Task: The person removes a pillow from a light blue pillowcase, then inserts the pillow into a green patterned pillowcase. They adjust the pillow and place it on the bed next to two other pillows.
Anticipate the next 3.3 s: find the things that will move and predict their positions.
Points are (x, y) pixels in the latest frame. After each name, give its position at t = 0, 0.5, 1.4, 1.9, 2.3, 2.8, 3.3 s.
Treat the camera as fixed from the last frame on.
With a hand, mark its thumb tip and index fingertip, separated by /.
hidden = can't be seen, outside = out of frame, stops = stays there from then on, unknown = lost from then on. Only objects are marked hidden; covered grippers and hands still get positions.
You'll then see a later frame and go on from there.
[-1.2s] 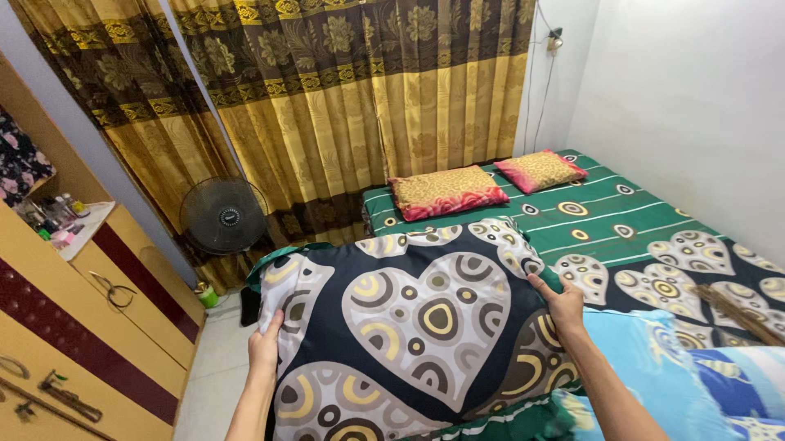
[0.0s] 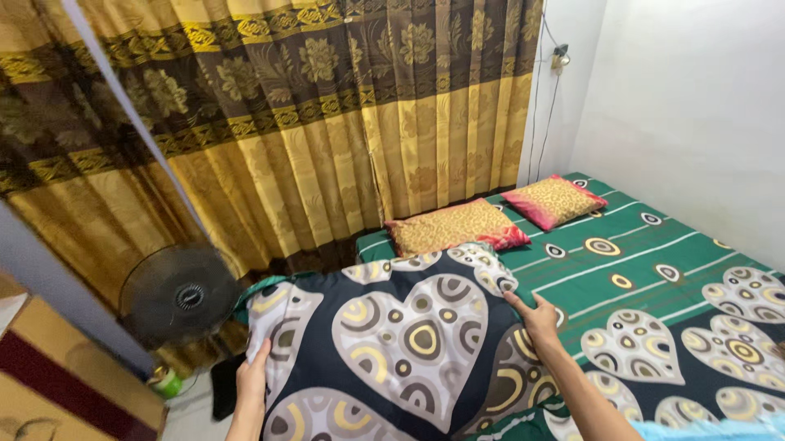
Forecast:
heart-patterned pillow with green ruffle: (399, 349) (389, 286) (418, 211) (435, 218) (444, 225) stops
left hand: (268, 339)/(276, 345) (295, 265)/(294, 276) (357, 217)/(361, 229) (402, 226)/(399, 238) (409, 229)/(410, 237) (405, 230)/(406, 238) (400, 228)/(385, 228)
right hand: (509, 294)/(513, 297) (470, 249)/(477, 255) (472, 168)/(488, 166) (484, 203)/(498, 198) (478, 228)/(486, 245) (477, 237)/(490, 249) (473, 237)/(493, 238)

